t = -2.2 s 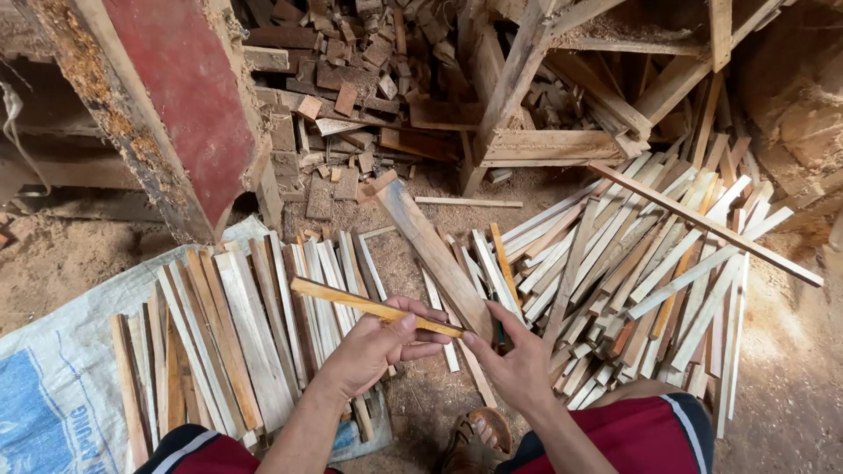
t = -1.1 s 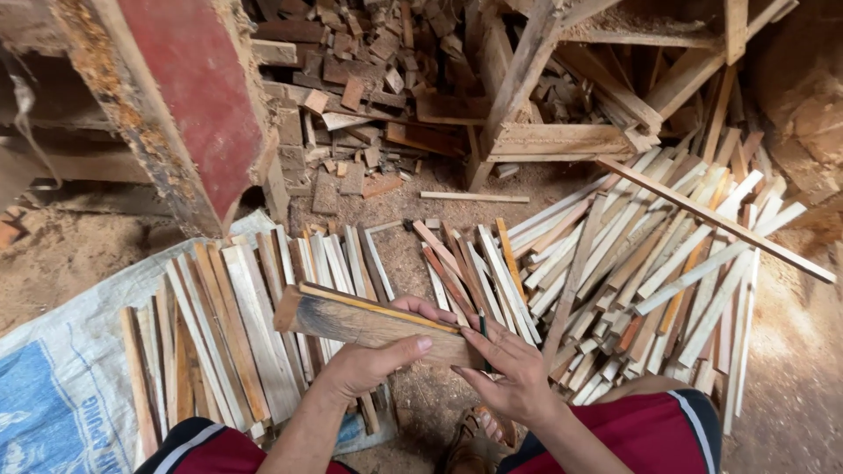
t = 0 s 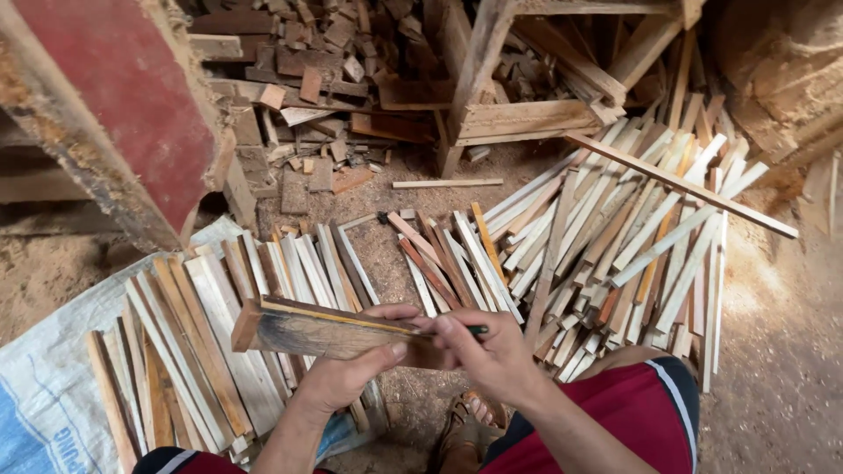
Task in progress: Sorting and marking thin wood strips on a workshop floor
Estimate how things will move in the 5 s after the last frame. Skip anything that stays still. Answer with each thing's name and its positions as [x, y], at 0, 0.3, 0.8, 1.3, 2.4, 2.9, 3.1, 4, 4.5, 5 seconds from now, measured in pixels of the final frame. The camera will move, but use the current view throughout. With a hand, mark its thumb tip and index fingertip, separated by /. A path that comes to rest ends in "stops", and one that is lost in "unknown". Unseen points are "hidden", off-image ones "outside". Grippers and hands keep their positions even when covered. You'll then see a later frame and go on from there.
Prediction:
flat wooden marking template with end stop: [340, 336] [309, 339] [335, 319] [334, 322] [254, 319] [364, 300] [411, 315] [401, 319] [382, 319] [395, 277]
dark green pencil: [461, 330] [491, 317] [488, 337] [491, 340] hidden hidden hidden hidden hidden hidden
thin yellow-brown wood strip: [345, 316] [319, 317] [339, 303] [341, 305] hidden hidden hidden hidden hidden hidden
flat white wood strip: [479, 263] [479, 263] [479, 263] [479, 263] [479, 263] [479, 263] [479, 263] [479, 257] [470, 252] [388, 288]
left hand: [402, 354]/[412, 309] [360, 341]/[372, 296] [380, 337]/[379, 292] [380, 342]/[380, 296] [268, 310]/[259, 306] [372, 304]/[348, 284] [420, 319]/[405, 292] [404, 317]/[393, 264] [385, 316]/[391, 286] [393, 294]/[401, 282]
right hand: [442, 328]/[422, 335] [477, 313]/[465, 323] [464, 337]/[453, 324] [463, 336]/[454, 328] [324, 336]/[326, 334] [471, 287]/[475, 279] [508, 298]/[505, 298] [494, 301]/[499, 306] [474, 284]/[480, 285] [432, 319]/[433, 312]

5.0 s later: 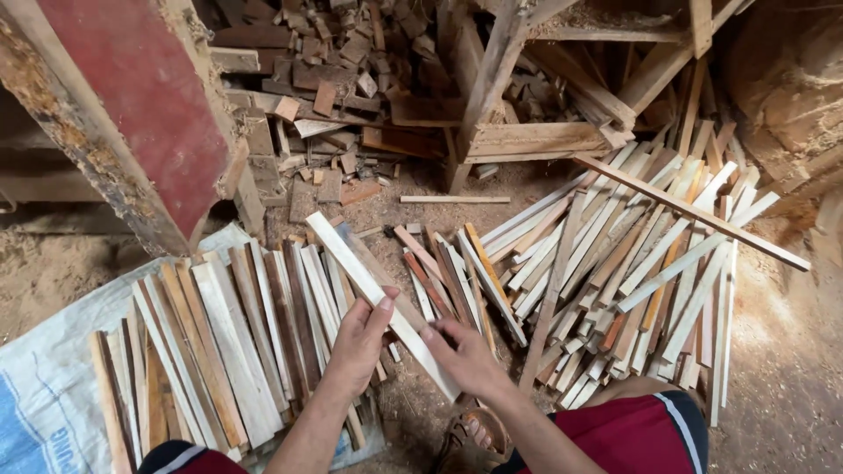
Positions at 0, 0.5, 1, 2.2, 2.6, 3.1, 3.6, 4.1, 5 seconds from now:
flat wooden marking template with end stop: [391, 292] [462, 229] [349, 321] [336, 336] [315, 336] [288, 332] [305, 336] [326, 328] [222, 356]
dark green pencil: hidden hidden [447, 335] [420, 328] [433, 334] [474, 331] [418, 332] [433, 336] [307, 350]
flat white wood strip: [382, 304] [367, 312] [357, 307] [337, 313] [320, 316] [301, 317] [311, 318] [327, 302] hidden
left hand: [388, 309]/[397, 297] [382, 320]/[378, 285] [404, 356]/[411, 317] [404, 358]/[413, 342] [379, 355]/[382, 332] [334, 342]/[329, 313] [370, 355]/[369, 318] [351, 342]/[341, 278] [210, 317]/[205, 319]
right hand: [428, 335]/[429, 327] [472, 312]/[500, 264] [423, 379]/[421, 333] [395, 334]/[377, 330] [414, 337]/[398, 344] [462, 332]/[453, 340] [394, 337]/[375, 338] [410, 333]/[401, 336] [294, 352]/[289, 350]

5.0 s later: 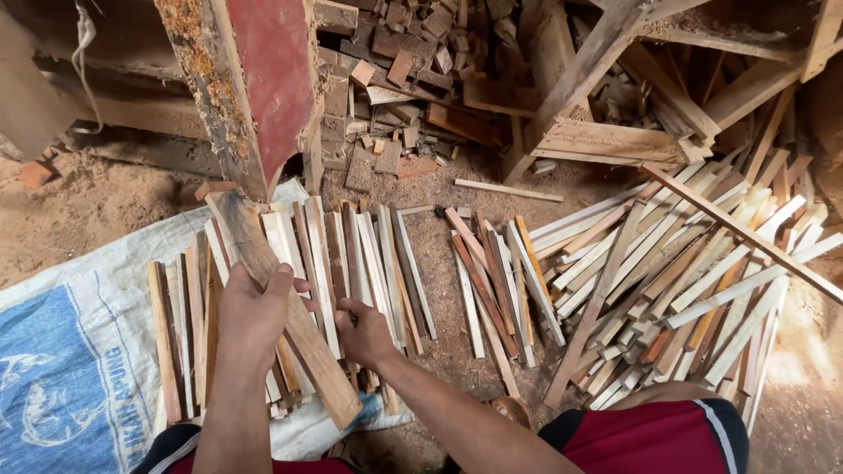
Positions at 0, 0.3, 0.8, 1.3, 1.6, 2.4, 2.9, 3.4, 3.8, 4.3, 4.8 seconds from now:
flat wooden marking template with end stop: [286, 305] [355, 287] [469, 313] [474, 313] [461, 311] [489, 251] [481, 256] [469, 249] [478, 244] [423, 284] [425, 288]
dark green pencil: [350, 316] [412, 303] hidden hidden hidden hidden hidden hidden hidden [507, 309] [508, 314]
narrow pale wood strip: hidden [540, 282] [534, 266] [523, 264] [539, 241] [444, 265] [426, 268] [427, 261] [432, 272] [441, 268] [443, 268]
left hand: [281, 266]/[273, 268] [353, 271]/[343, 259] [470, 300]/[436, 270] [470, 300]/[458, 238] [464, 290]/[460, 270] [447, 285]/[446, 283] [449, 288]/[448, 278] [468, 304]/[468, 295] [459, 297]/[465, 283] [480, 322]/[485, 293] [473, 321]/[476, 286]
right hand: [339, 315]/[333, 313] [399, 295]/[392, 291] [551, 323]/[549, 307] [540, 326]/[542, 318] [527, 298]/[528, 296] [501, 322]/[512, 305] [488, 335]/[513, 303] [489, 338]/[514, 295] [492, 330]/[516, 293] [479, 349]/[492, 310] [477, 352]/[490, 314]

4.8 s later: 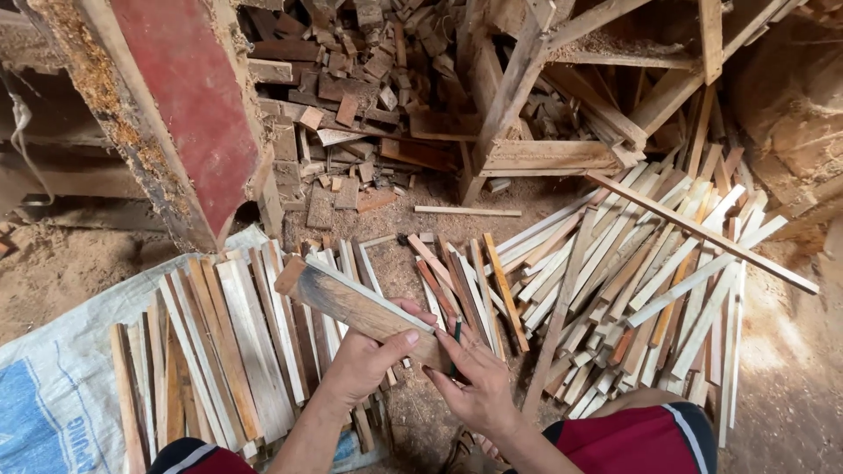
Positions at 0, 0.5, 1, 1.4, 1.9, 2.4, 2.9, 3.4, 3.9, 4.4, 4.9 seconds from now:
flat wooden marking template with end stop: [369, 316] [366, 325] [356, 323] [323, 310] [358, 323] [317, 316] [336, 323] [274, 336] [249, 348] [327, 297] [417, 328]
dark green pencil: [457, 332] [416, 315] [441, 326] [505, 342] [410, 313] [505, 339] hidden hidden hidden hidden hidden
narrow pale wood strip: [373, 296] [370, 296] [367, 300] [331, 293] [355, 290] [330, 299] [393, 285] [355, 304] hidden hidden hidden
left hand: [415, 344]/[416, 309] [440, 379]/[433, 350] [428, 364]/[431, 338] [362, 323]/[358, 292] [429, 376]/[430, 348] [363, 331]/[363, 292] [358, 336]/[350, 278] [280, 321]/[261, 304] [256, 325]/[246, 314] [331, 295]/[326, 288] [419, 307]/[405, 263]
right hand: [431, 374]/[438, 334] [406, 312]/[383, 301] [419, 319]/[396, 316] [488, 334]/[475, 350] [391, 310]/[365, 301] [490, 332]/[478, 339] [431, 321]/[417, 330] [375, 323]/[369, 325] [314, 343]/[314, 335] [353, 377]/[365, 342] [492, 343]/[503, 340]

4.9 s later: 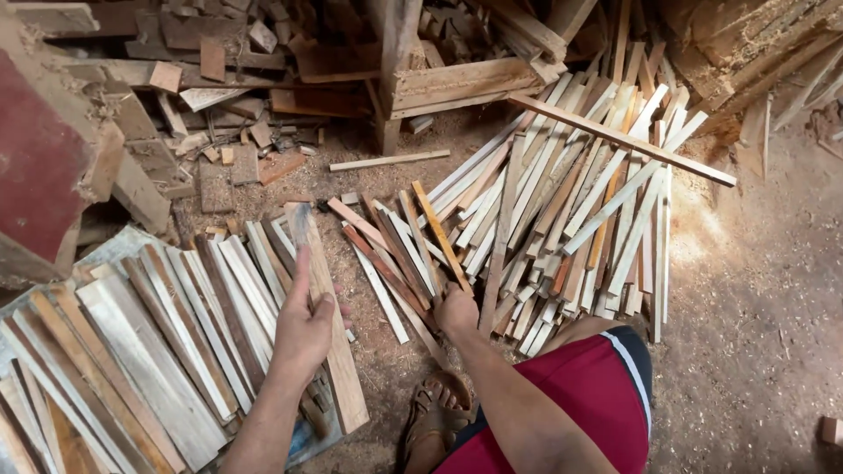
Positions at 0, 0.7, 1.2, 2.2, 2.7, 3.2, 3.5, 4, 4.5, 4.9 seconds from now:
flat wooden marking template with end stop: [329, 319] [312, 288] [315, 314] [282, 299] [270, 329] [264, 335] [277, 335] [258, 342] [181, 355] [244, 342]
dark green pencil: hidden hidden hidden hidden [376, 315] [408, 335] [315, 321] [312, 334] [433, 307] [285, 326]
cream wood strip with tan streak: [420, 244] [283, 268] [286, 298] [271, 301] [264, 302] [264, 312] [264, 294] [249, 305] [196, 331] [235, 304]
left hand: [325, 295]/[302, 248] [300, 273]/[311, 269] [307, 317]/[315, 296] [340, 345]/[341, 304] [339, 351]/[336, 314] [340, 349]/[340, 323] [359, 345]/[369, 335] [344, 350]/[355, 324] [268, 359]/[262, 318] [342, 359]/[342, 324]
right hand: [434, 299]/[446, 292] [382, 313]/[374, 309] [363, 347]/[341, 369] [360, 348]/[361, 307] [360, 365]/[357, 325] [386, 334]/[378, 296] [289, 325]/[260, 315] [277, 337]/[256, 341] [410, 303]/[395, 309] [248, 320]/[223, 325]

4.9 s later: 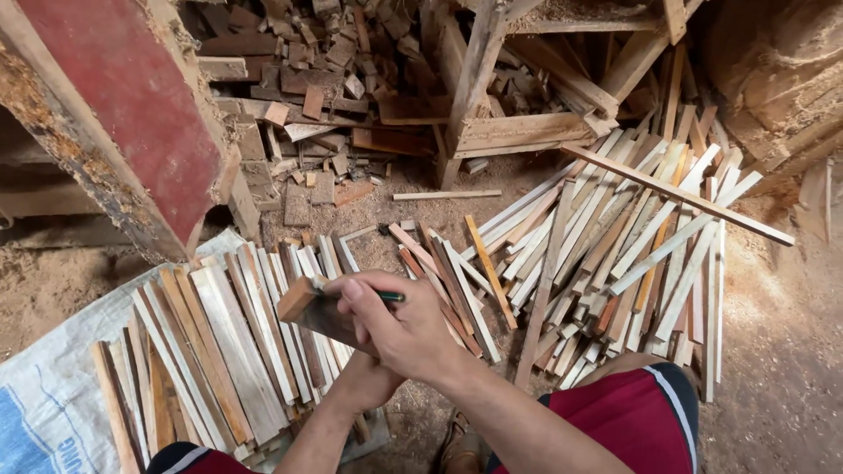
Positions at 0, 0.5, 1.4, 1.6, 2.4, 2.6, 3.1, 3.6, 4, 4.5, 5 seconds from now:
flat wooden marking template with end stop: [327, 316] [296, 309] [266, 328] [280, 323] [384, 308] [389, 310] [390, 307] [397, 312] [453, 249] [400, 261] [357, 312]
dark green pencil: [375, 295] [482, 311] hidden hidden hidden hidden hidden hidden hidden [459, 331] [450, 324]
cream wood strip with tan streak: [324, 283] [310, 294] [339, 285] [338, 294] hidden hidden hidden hidden hidden hidden hidden
off-white wood strip: hidden hidden [467, 292] [467, 292] [465, 282] [465, 277] [371, 282] [379, 295] [348, 286] [361, 300] [359, 293]
left hand: [405, 343]/[406, 314] [353, 319]/[356, 289] [275, 314]/[266, 304] [288, 310]/[285, 305] [391, 307]/[364, 267] [388, 301]/[376, 262] [384, 284]/[396, 292] [389, 297]/[409, 293] [370, 301]/[371, 282] [390, 312]/[392, 303] [403, 334]/[404, 304]
right hand: [350, 285]/[329, 287] [464, 303]/[451, 311] [354, 328]/[357, 317] [355, 323]/[356, 314] [480, 331]/[486, 333] [470, 326]/[476, 332] [437, 313]/[428, 314] [422, 344]/[409, 345] [456, 328]/[479, 294] [439, 343]/[448, 294] [428, 363]/[432, 325]

